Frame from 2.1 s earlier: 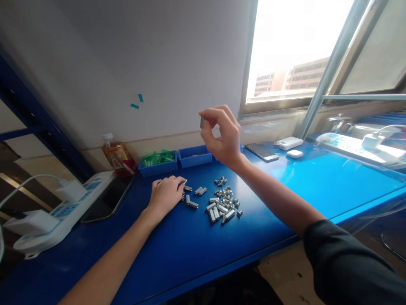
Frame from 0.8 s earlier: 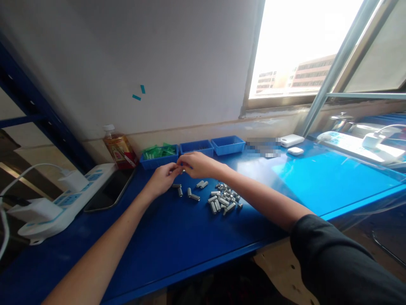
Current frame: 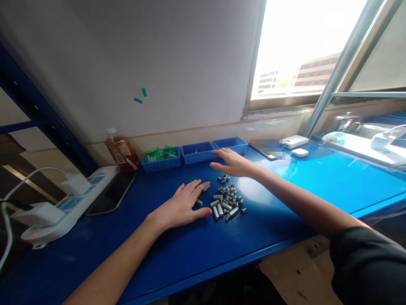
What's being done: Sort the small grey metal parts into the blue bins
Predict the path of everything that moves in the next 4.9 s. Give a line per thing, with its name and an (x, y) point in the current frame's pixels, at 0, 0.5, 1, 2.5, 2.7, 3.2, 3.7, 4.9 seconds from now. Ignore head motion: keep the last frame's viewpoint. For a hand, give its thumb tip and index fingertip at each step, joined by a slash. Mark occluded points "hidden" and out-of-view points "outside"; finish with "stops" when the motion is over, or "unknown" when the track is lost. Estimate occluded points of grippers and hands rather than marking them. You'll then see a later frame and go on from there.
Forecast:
small metal screw: hidden hidden hidden (220, 178) (220, 178) (220, 176) (232, 110) hidden
left hand: (209, 210)/(209, 184) (206, 201)/(209, 189) stops
right hand: (211, 164)/(211, 152) (226, 176)/(221, 179) (222, 181)/(219, 183) (213, 161)/(209, 162) (235, 124)/(233, 121) (222, 176)/(219, 179) (231, 118)/(226, 115) (219, 188)/(216, 187)

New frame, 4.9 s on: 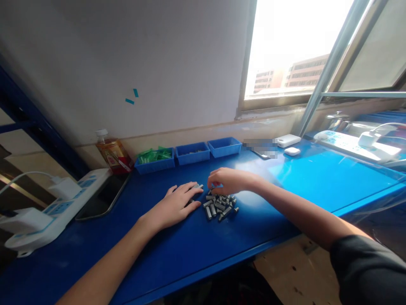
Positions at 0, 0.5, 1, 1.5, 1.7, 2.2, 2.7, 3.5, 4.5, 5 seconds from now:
grey metal cylinder: hidden (200, 189) (194, 190) (194, 134) hidden hidden hidden hidden hidden hidden
grey metal cylinder: hidden hidden hidden (179, 201) (179, 201) (169, 204) (167, 203) (159, 198) hidden hidden
grey metal cylinder: hidden hidden hidden (187, 194) (187, 194) (187, 194) hidden hidden (192, 189) (198, 183)
small metal screw: (210, 186) (219, 127) hidden hidden hidden hidden hidden hidden hidden hidden
left hand: (200, 203)/(204, 192) (197, 194)/(199, 191) (187, 191)/(186, 191) (180, 193)/(180, 196) (176, 195)/(177, 194) (170, 210)/(168, 199) (165, 199)/(166, 200) unknown
right hand: (213, 189)/(210, 189) (222, 132)/(216, 132) (197, 194)/(196, 188) (192, 141)/(196, 138) (184, 185)/(186, 177) (178, 156)/(177, 154) (180, 209)/(176, 197) (156, 206)/(156, 199) (209, 179)/(210, 172) (200, 188)/(198, 180)

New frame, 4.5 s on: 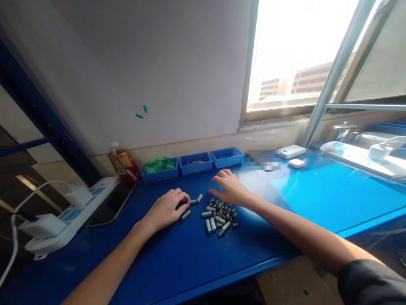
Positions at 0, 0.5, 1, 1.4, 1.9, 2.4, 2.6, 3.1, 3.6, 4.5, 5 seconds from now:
grey metal cylinder: (192, 202) (197, 197) (198, 145) hidden hidden hidden hidden hidden hidden hidden hidden
grey metal cylinder: (186, 215) (186, 215) (186, 213) (186, 160) hidden hidden hidden hidden hidden hidden hidden
grey metal cylinder: (210, 209) (210, 209) (210, 209) (210, 209) (210, 209) (210, 209) (210, 209) (210, 209) (210, 209) (207, 212) (199, 194)
grey metal cylinder: (207, 214) (207, 214) (207, 214) (207, 214) (206, 213) (198, 205) (200, 204) (199, 204) (199, 206) stops
left hand: (187, 205)/(189, 202) (193, 199)/(192, 197) (186, 216)/(183, 214) (185, 162)/(181, 160) (204, 218)/(208, 212) (194, 207)/(199, 204) (197, 208)/(204, 206) (199, 208)/(202, 207) (200, 210)/(208, 204) (202, 214)/(206, 212) (197, 198)/(197, 198)
right hand: (210, 190)/(211, 183) (199, 200)/(198, 192) (201, 155)/(201, 148) (198, 202)/(197, 199) (202, 163)/(202, 159) (215, 200)/(206, 202) (213, 201)/(207, 205) (208, 203)/(203, 203) (244, 135)/(238, 128) (211, 180)/(208, 181) (203, 195)/(202, 187)

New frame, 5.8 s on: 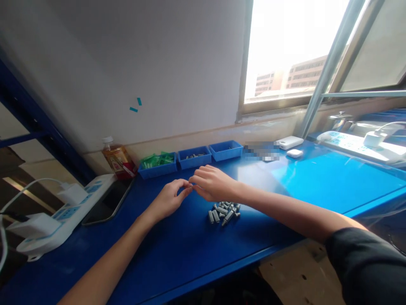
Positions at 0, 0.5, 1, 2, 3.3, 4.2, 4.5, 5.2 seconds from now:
grey metal cylinder: (190, 184) (194, 120) hidden hidden hidden hidden hidden hidden
grey metal cylinder: (230, 217) (230, 217) (230, 217) (230, 217) (230, 217) (230, 217) (230, 217) (196, 183)
left hand: (194, 188)/(193, 191) (205, 204)/(206, 192) (211, 216)/(215, 210) (203, 204)/(208, 199) (193, 187)/(190, 178) (194, 187)/(189, 185) (196, 192)/(196, 185) (194, 188)/(194, 185)
right hand: (195, 187)/(193, 183) (194, 133)/(191, 131) (232, 194)/(229, 196) (215, 214)/(204, 186) (199, 189)/(198, 188) (196, 193)/(196, 189) (209, 162)/(208, 161) (198, 185)/(199, 182)

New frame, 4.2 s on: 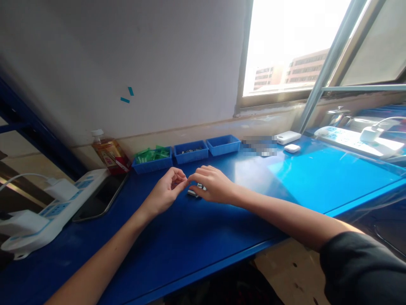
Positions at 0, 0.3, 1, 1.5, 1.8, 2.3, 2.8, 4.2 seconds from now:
grey metal cylinder: (225, 211) (225, 211) (191, 178) hidden hidden hidden hidden hidden
left hand: (189, 181)/(184, 180) (190, 186)/(190, 179) (188, 182)/(189, 179) (191, 188)/(192, 188) (186, 179)/(188, 175) (197, 208)/(200, 201) (192, 189)/(192, 191) (192, 183)/(188, 183)
right hand: (190, 188)/(190, 183) (204, 156)/(203, 154) (192, 179)/(194, 177) (194, 174)/(192, 168) (190, 180)/(192, 178) (194, 162)/(195, 154) (195, 190)/(186, 188) (196, 184)/(193, 178)

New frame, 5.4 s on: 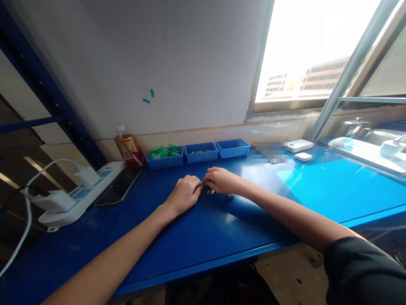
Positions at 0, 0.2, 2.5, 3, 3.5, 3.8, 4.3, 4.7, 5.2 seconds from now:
left hand: (202, 187)/(204, 190) (202, 187)/(203, 187) (204, 191)/(205, 190) (205, 191)/(207, 190) (212, 188)/(208, 178) (205, 186)/(210, 176) (203, 187)/(209, 185) (212, 195)/(209, 190) (204, 178)/(204, 179)

